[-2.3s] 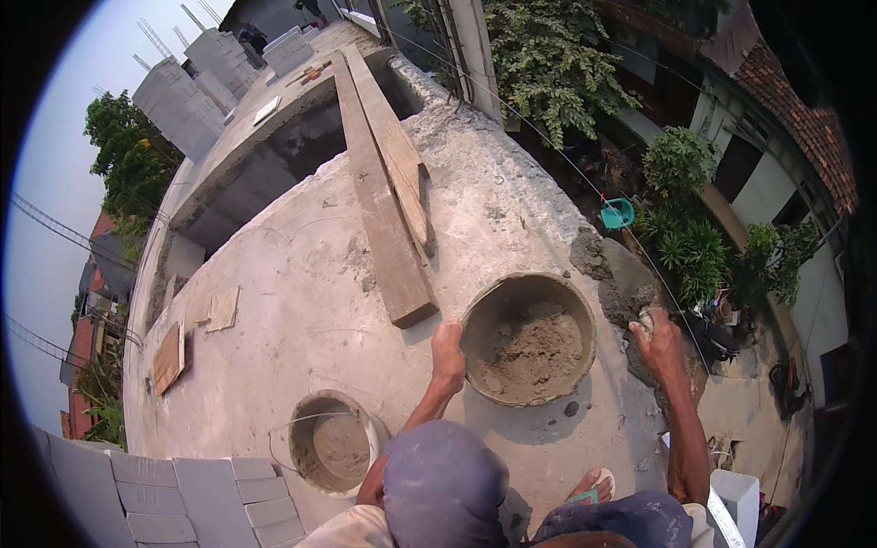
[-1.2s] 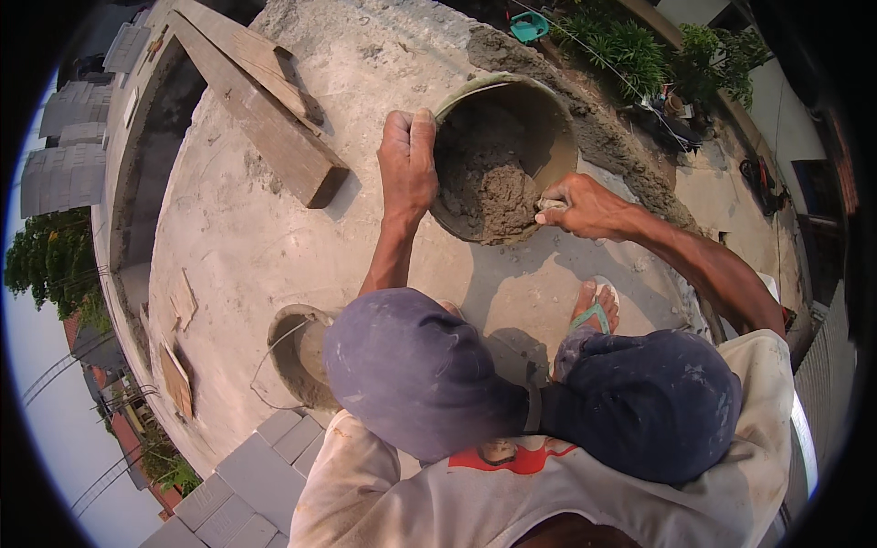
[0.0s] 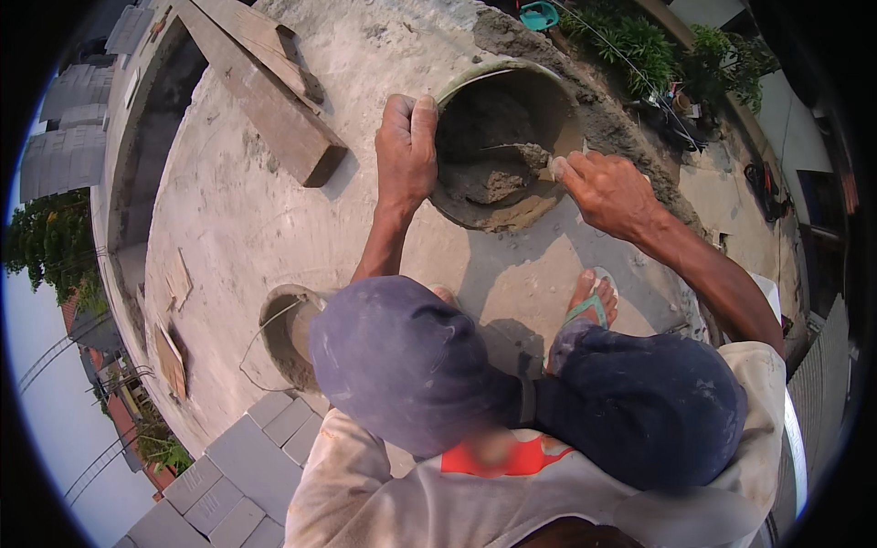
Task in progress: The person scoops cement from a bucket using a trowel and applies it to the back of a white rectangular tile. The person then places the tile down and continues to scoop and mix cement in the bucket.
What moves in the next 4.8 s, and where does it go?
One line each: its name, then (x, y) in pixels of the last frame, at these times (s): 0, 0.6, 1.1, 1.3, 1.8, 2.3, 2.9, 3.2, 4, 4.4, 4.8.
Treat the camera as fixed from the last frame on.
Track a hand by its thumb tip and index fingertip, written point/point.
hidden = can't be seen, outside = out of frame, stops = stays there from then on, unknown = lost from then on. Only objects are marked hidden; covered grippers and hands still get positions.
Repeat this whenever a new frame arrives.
green plastic bucket: (503, 145) (512, 142) (448, 143) (446, 145) (445, 146) (423, 141) (499, 132) (529, 146) (535, 145) (538, 154) (531, 148)
wooden-handled trowel: (530, 159) (516, 198) (500, 93) (488, 25) (471, 11) (601, 136) (617, 187) (607, 147) (544, 161) (580, 159) (518, 190)
left hand: (427, 100)/(425, 121) (434, 108)/(434, 129) (360, 141)/(380, 138) (351, 155)/(368, 151) (346, 157)/(367, 148) (338, 151)/(361, 138) (408, 96)/(417, 113) (473, 89)/(462, 114) (473, 93)/(466, 118) (480, 110)/(472, 131) (464, 107)/(461, 130)
right hand: (575, 183)/(571, 165) (530, 222)/(543, 220) (533, 130)/(548, 147) (508, 54)/(528, 65) (492, 37)/(499, 36) (613, 175)/(621, 174) (638, 252)/(652, 228) (646, 199)/(647, 190) (571, 201)/(579, 187) (612, 206)/(619, 192) (535, 219)/(537, 200)

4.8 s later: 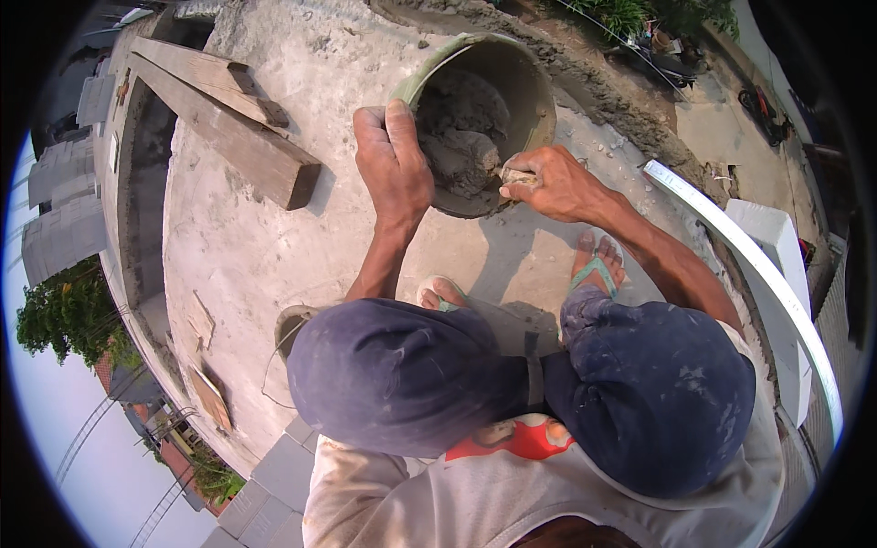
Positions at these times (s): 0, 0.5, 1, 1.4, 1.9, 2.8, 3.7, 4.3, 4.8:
green plastic bucket: (478, 125) (461, 116) (452, 113) (473, 108) (468, 124) (474, 124) (417, 121) (419, 94) (417, 106)
wooden-handled trowel: (486, 169) (594, 149) (706, 153) (544, 81) (523, 130) (482, 173) (659, 134) (468, 53) (456, 111)
left hand: (396, 104)/(403, 126) (352, 97)/(366, 118) (344, 97)/(361, 112) (389, 72)/(394, 98) (396, 86)/(399, 109) (400, 101)/(405, 122) (316, 141)/(336, 135) (341, 68)/(344, 92) (360, 65)/(357, 89)
right hand: (510, 194)/(511, 173) (634, 211)/(638, 188) (720, 211)/(723, 201) (580, 141)/(581, 116) (589, 162)/(562, 133) (513, 205)/(510, 192) (672, 171)/(677, 158) (526, 92)/(519, 77) (503, 129)/(498, 122)

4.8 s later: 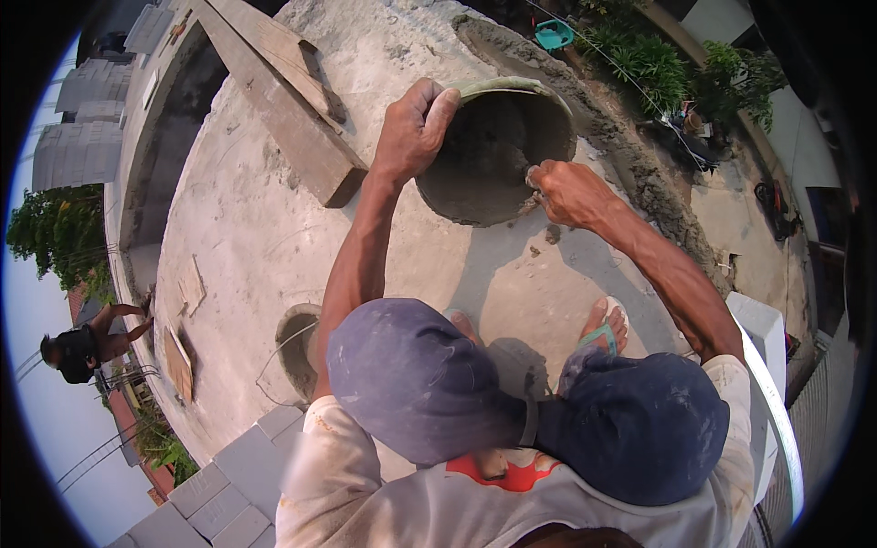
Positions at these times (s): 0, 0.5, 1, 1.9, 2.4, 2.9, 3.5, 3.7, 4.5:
green plastic bucket: (493, 151) (488, 147) (501, 149) (494, 141) (471, 134) (408, 207) (307, 466) (302, 408) (283, 350)
wooden-handled trowel: (515, 162) (507, 142) (546, 134) (489, 198) (497, 149) (447, 138) (148, 416) (179, 351) (286, 261)
left hand: (454, 94)/(441, 115) (448, 91)/(435, 110) (468, 94)/(454, 114) (427, 91)/(425, 121) (391, 105)/(397, 135) (314, 209)/(349, 228) (279, 487)/(281, 462) (313, 467)/(314, 428) (233, 421)/(245, 387)
right hand: (553, 190)/(550, 183) (537, 168)/(534, 159) (566, 144)/(565, 140) (485, 179)/(476, 200) (522, 196)/(529, 188) (472, 270)/(475, 217) (259, 475)/(214, 442) (239, 396)/(230, 367) (271, 282)/(276, 281)

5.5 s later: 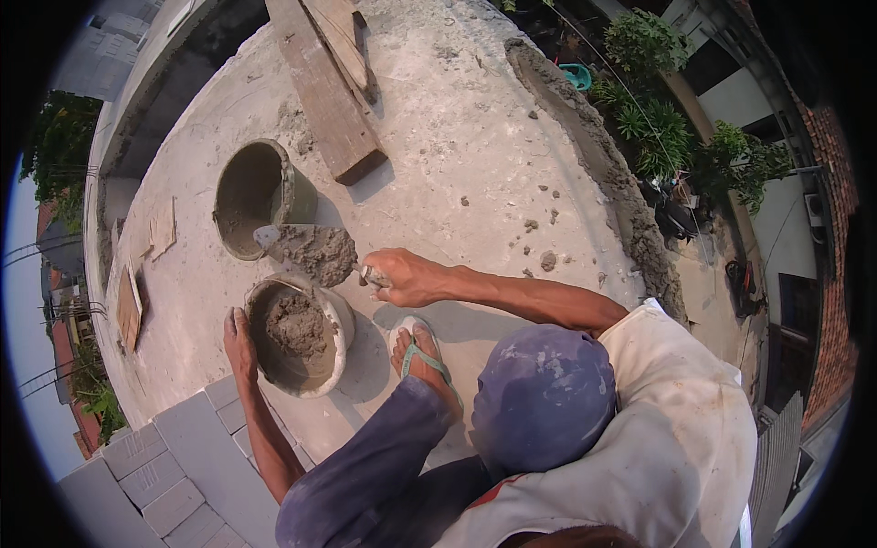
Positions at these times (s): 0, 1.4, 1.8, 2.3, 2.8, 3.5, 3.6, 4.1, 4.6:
white plastic bucket: (299, 336) (481, 170) (479, 166) (476, 169) (492, 166) (504, 166) stops
wooden-handled trowel: (329, 258) (615, 265) (546, 146) (514, 169) (534, 134) (548, 214) (528, 227) (559, 193) (509, 181)
left hand: (237, 310)/(233, 308) (410, 123)/(424, 139) (399, 150)/(404, 157) (397, 153)/(411, 161) (422, 137)/(429, 154) (437, 133)/(446, 151) (439, 135)/(447, 152) (434, 131)/(442, 144) (434, 137)/(438, 155)
right hand: (381, 296)/(376, 282) (619, 318)/(630, 314) (595, 177)/(606, 156) (568, 180)/(570, 164) (590, 141)/(593, 132) (552, 219)/(577, 222) (535, 225)/(557, 237) (581, 170)/(574, 196) (543, 197)/(544, 189)

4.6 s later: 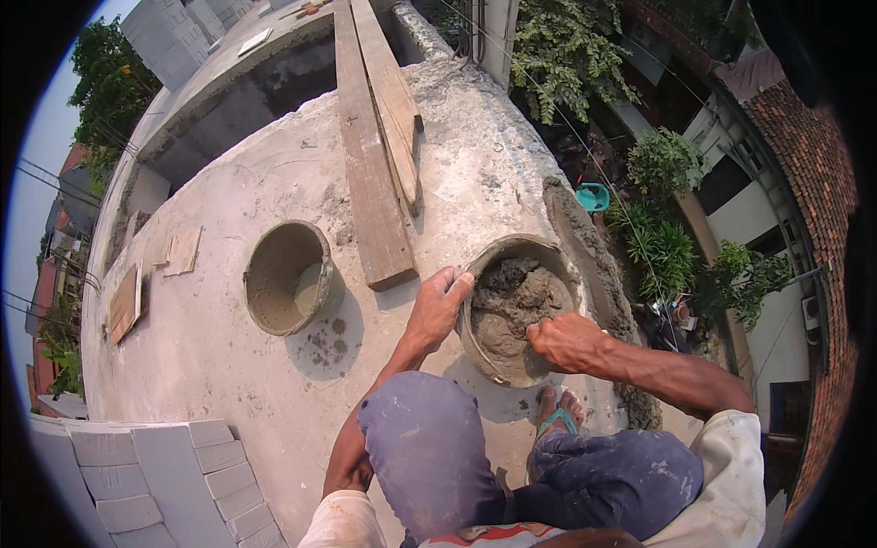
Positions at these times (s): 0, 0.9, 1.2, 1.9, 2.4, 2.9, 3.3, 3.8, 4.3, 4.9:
wooden-handled trowel: (523, 323) (551, 294) (552, 287) (556, 298) (567, 284) (537, 358) (557, 345) (546, 338) (544, 298) (538, 358)
right hand: (550, 341)/(553, 334) (576, 312)/(580, 305) (599, 307)/(601, 299) (581, 309)/(583, 301) (601, 283)/(608, 279) (536, 361)/(549, 372) (575, 327)/(561, 348) (575, 356)/(576, 345) (592, 323)/(588, 309) (548, 359)/(552, 372)

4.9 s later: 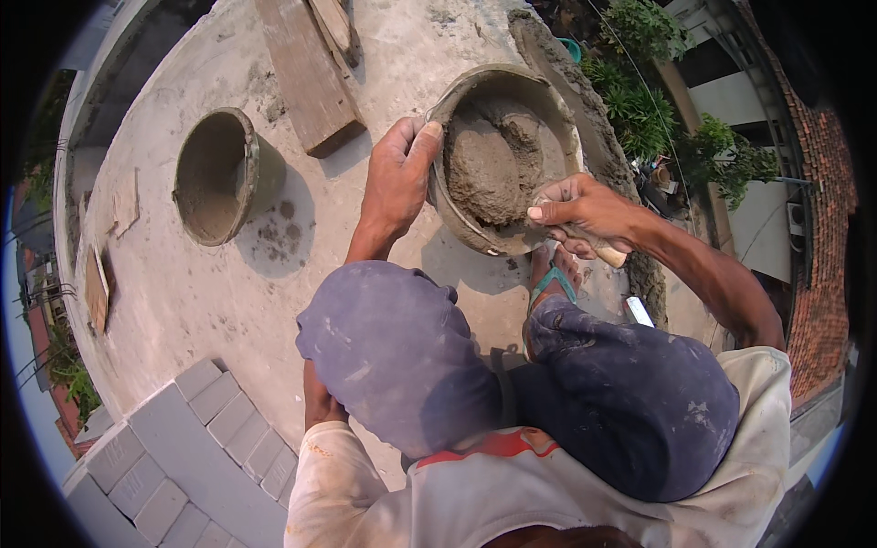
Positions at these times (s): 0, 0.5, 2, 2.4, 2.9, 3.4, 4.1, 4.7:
white plastic bucket: (504, 159) (496, 159) (462, 154) (470, 152) (437, 172) (488, 156) (503, 165) (512, 162)
wooden-handled trowel: (521, 210) (558, 125) (527, 56) (535, 14) (545, 129) (581, 150) (528, 163) (517, 212)
left hand: (431, 127)/(434, 149) (429, 125)/(436, 145) (349, 169)/(361, 177) (319, 131)/(315, 141) (362, 115)/(353, 144) (406, 82)/(413, 101) (458, 82)/(441, 119) (463, 83)/(455, 120)
right hand: (533, 211)/(540, 226) (604, 191)/(596, 169) (535, 105)/(540, 108) (543, 43)/(545, 42) (542, 168)/(547, 175) (601, 205)/(613, 191) (577, 200)/(577, 181) (533, 238)/(540, 230)

